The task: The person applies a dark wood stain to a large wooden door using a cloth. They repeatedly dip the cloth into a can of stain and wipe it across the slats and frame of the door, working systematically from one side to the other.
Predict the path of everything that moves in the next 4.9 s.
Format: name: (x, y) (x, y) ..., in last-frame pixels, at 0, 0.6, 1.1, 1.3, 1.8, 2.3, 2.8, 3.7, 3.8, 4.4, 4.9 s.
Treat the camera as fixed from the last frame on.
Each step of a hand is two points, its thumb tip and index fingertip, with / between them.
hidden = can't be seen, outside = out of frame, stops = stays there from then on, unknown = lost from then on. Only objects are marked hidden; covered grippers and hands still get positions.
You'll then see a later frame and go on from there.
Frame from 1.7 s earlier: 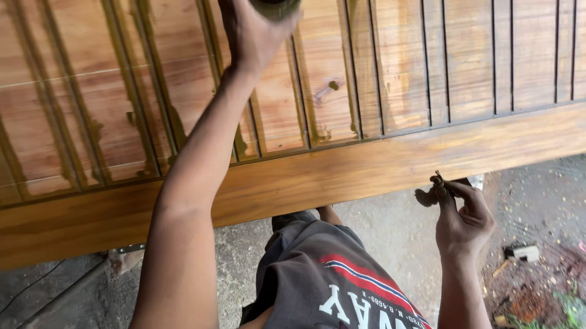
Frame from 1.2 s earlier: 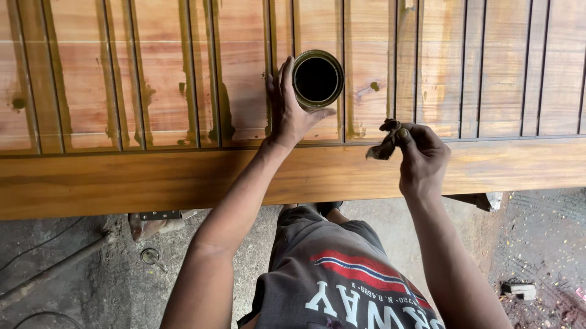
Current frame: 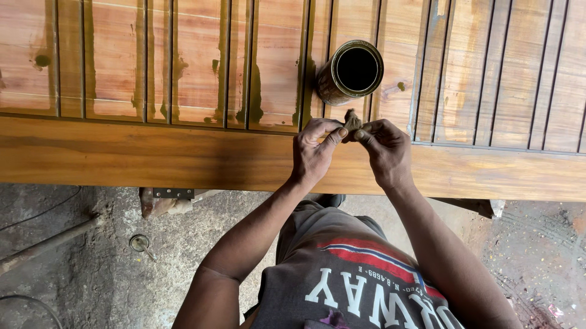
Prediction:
open can of wood stain: (351, 72) (351, 72) (351, 72) (351, 72) (351, 72) (351, 72) (372, 78) (374, 69) (372, 65) (318, 36) (318, 36)
small stain-soaked cloth: (352, 125) (349, 144) (365, 121) (355, 123) (358, 127) (392, 114) (386, 82) (407, 69) (413, 65) (387, 80) (386, 104)
left hand: (344, 131)/(342, 132) (340, 140)/(337, 141) (358, 134)/(349, 127) (356, 131)/(353, 126) (354, 125)/(338, 115) (358, 111)/(319, 65) (380, 105)/(360, 52) (382, 93)/(360, 40) (382, 88)/(355, 35) (307, 50)/(269, 15) (294, 48)/(264, 32)
right hand: (360, 133)/(361, 132) (353, 141)/(353, 137) (376, 119)/(370, 115) (365, 123)/(362, 121) (366, 123)/(369, 110) (396, 111)/(393, 107) (384, 84)/(390, 79) (417, 66)/(414, 63) (429, 62)/(424, 60) (388, 89)/(384, 72) (385, 110)/(378, 88)

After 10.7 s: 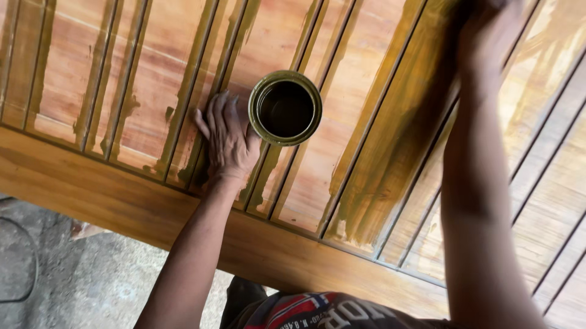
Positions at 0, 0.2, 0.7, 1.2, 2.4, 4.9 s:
small stain-soaked cloth: (431, 58) (430, 65) (362, 186) hidden hidden hidden
left hand: (260, 121)/(234, 97) (258, 122)/(234, 98) (303, 192)/(292, 172) (367, 181)/(355, 138) (368, 178)/(358, 136) (366, 175)/(355, 134)
right hand: (481, 7)/(469, 13) (441, 58)/(429, 56) (370, 202)/(359, 171) (423, 9)/outside (481, 19)/(485, 20) (386, 161)/(389, 149)

